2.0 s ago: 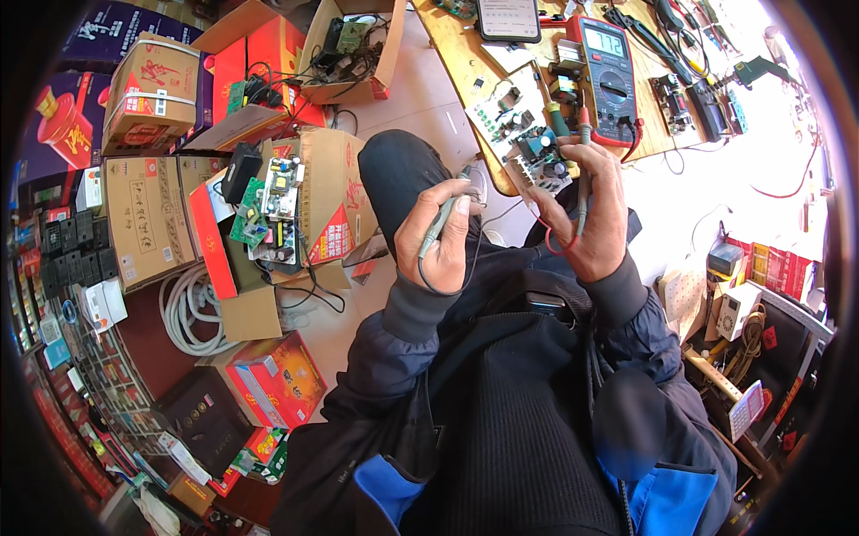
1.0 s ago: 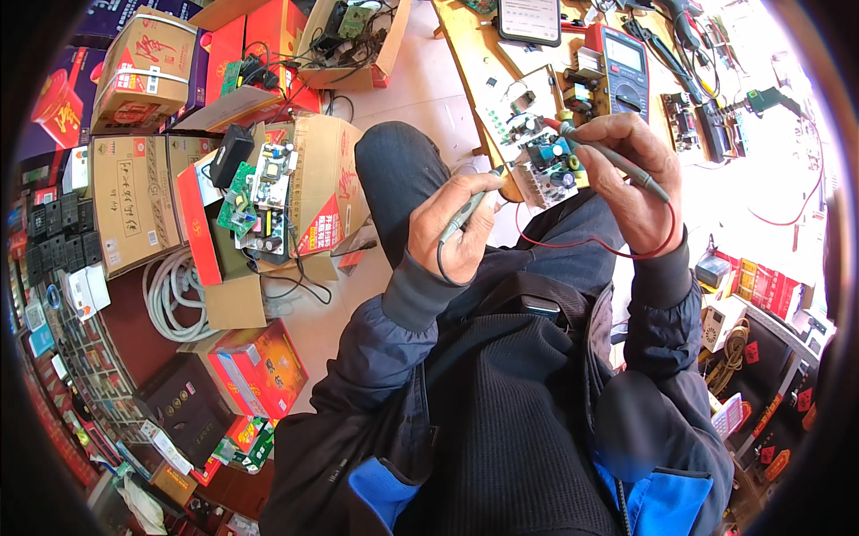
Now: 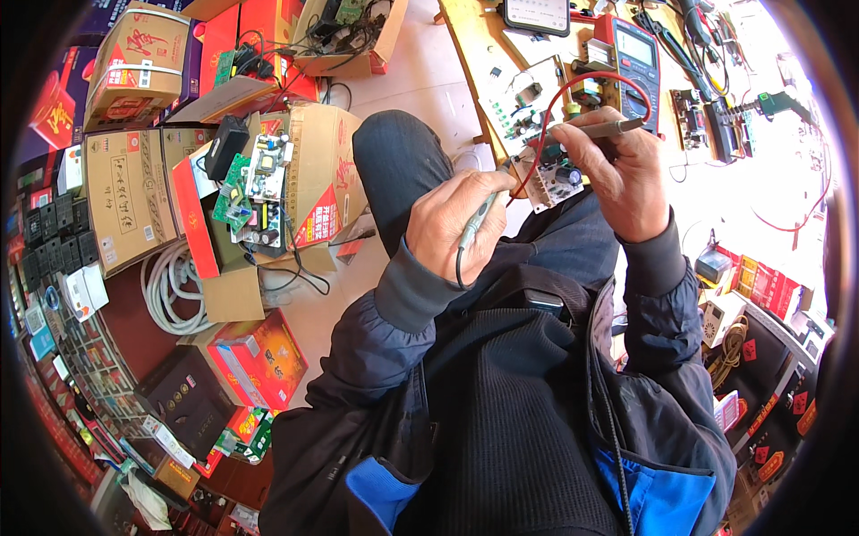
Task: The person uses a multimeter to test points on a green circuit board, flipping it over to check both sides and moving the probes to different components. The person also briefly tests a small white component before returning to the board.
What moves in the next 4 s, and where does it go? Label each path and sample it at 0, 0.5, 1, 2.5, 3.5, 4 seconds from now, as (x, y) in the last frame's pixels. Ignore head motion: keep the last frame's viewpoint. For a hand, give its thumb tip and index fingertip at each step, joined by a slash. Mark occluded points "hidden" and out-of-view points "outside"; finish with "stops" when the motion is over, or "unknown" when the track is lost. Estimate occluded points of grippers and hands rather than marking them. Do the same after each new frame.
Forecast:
grey test probe with red tip and lead: (588, 131) (575, 135) (572, 136) (562, 133) stops
grey test probe with black tip and lead: (483, 209) (481, 211) (480, 211) (465, 183) stops
left hand: (498, 194)/(506, 182) (497, 195)/(505, 182) (496, 194)/(504, 182) (486, 179)/(496, 171) stops
right hand: (560, 138)/(564, 135) (548, 142)/(552, 136) (543, 144)/(550, 137) (531, 141)/(554, 145) stops

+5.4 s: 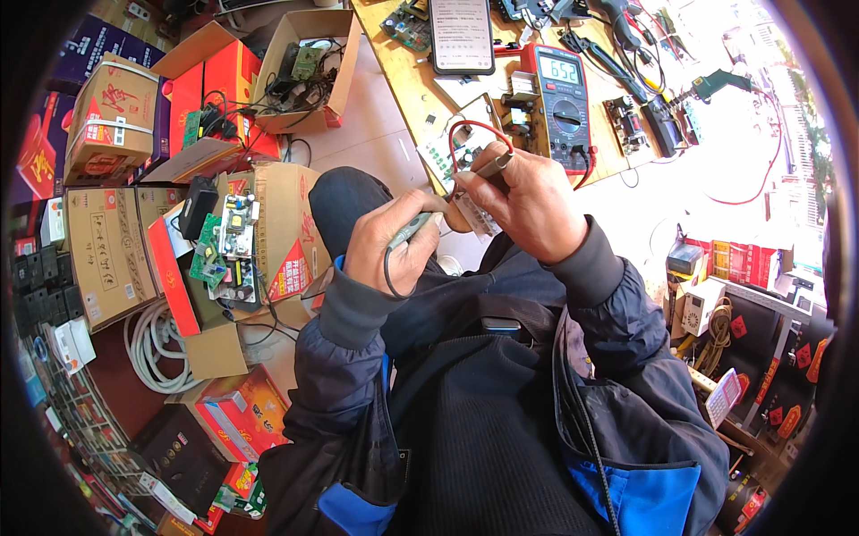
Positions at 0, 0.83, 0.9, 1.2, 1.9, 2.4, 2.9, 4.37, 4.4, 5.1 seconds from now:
grey test probe with red tip and lead: (486, 170) (486, 169) (486, 169) (486, 169) (484, 173) (499, 199) (492, 198) (527, 254) (532, 259) (508, 256)
grey test probe with black tip and lead: (415, 225) (413, 225) (413, 225) (413, 225) (412, 226) (384, 238) (369, 252) (420, 270) (418, 273) (429, 276)
white circuit board with heatsink: (466, 161) (466, 160) (466, 160) (466, 160) (466, 162) (460, 174) (452, 183) (465, 191) stops
left hand: (431, 220)/(438, 213) (430, 220)/(437, 213) (430, 220)/(436, 213) (431, 218)/(438, 214) (428, 220)/(438, 212) (404, 227)/(411, 214) (384, 240)/(387, 223) (431, 257)/(435, 238) (431, 259)/(436, 242) (439, 261)/(446, 247)

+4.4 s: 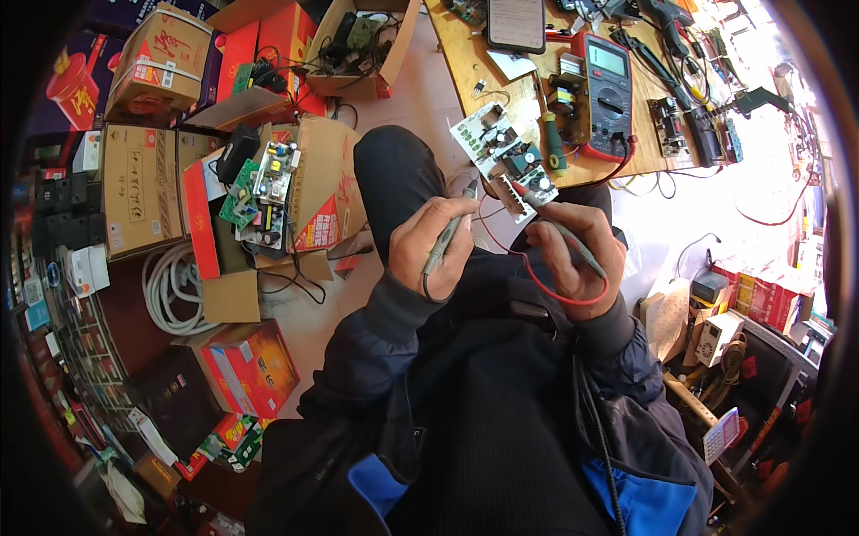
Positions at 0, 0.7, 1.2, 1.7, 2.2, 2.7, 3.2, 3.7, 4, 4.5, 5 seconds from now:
red digital multimeter: (605, 95) (605, 95) (605, 95) (605, 95) (605, 95) (605, 95) (605, 95) (606, 105) (646, 102) (761, 123) (821, 214)
grey test probe with red tip and lead: (562, 233) (539, 229) (537, 224) (542, 232) (551, 274) (594, 296) (658, 169) (645, 175) (683, 181) (771, 287) (816, 330)
grey test probe with black tip and lead: (448, 232) (459, 238) (459, 238) (458, 240) (426, 246) (580, 286) (653, 161) (635, 169) (675, 175) (768, 270) (817, 312)
left hand: (463, 221)/(470, 204) (470, 224)/(480, 211) (472, 232)/(480, 213) (469, 232)/(477, 213) (440, 250)/(445, 213) (508, 328)/(581, 293) (423, 222)/(440, 218) (414, 259)/(429, 252) (448, 312)/(457, 302) (711, 200)/(656, 189) (772, 261)/(738, 230)
right hand: (543, 228)/(549, 207) (522, 232)/(530, 213) (521, 227)/(528, 209) (528, 230)/(532, 214) (533, 285)/(534, 271) (557, 323)/(591, 289) (606, 162)/(652, 155) (610, 170)/(632, 169) (652, 169)/(670, 174) (746, 261)/(758, 258) (819, 338)/(815, 312)

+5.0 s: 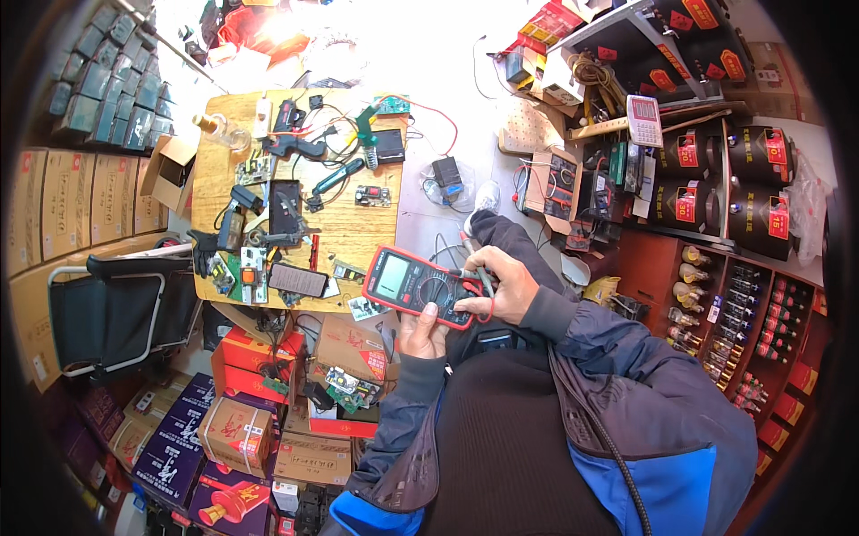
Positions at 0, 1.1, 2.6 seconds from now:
red digital multimeter: (421, 288) (505, 14) outside
grey test probe with red tip and lead: (481, 268) (566, 17) outside
grey test probe with black tip and lead: (474, 263) (560, 15) outside
left hand: (430, 304)/(424, 280) (509, 28)/(494, 27) outside
right hand: (461, 309)/(469, 270) (553, 13)/(552, 9) outside

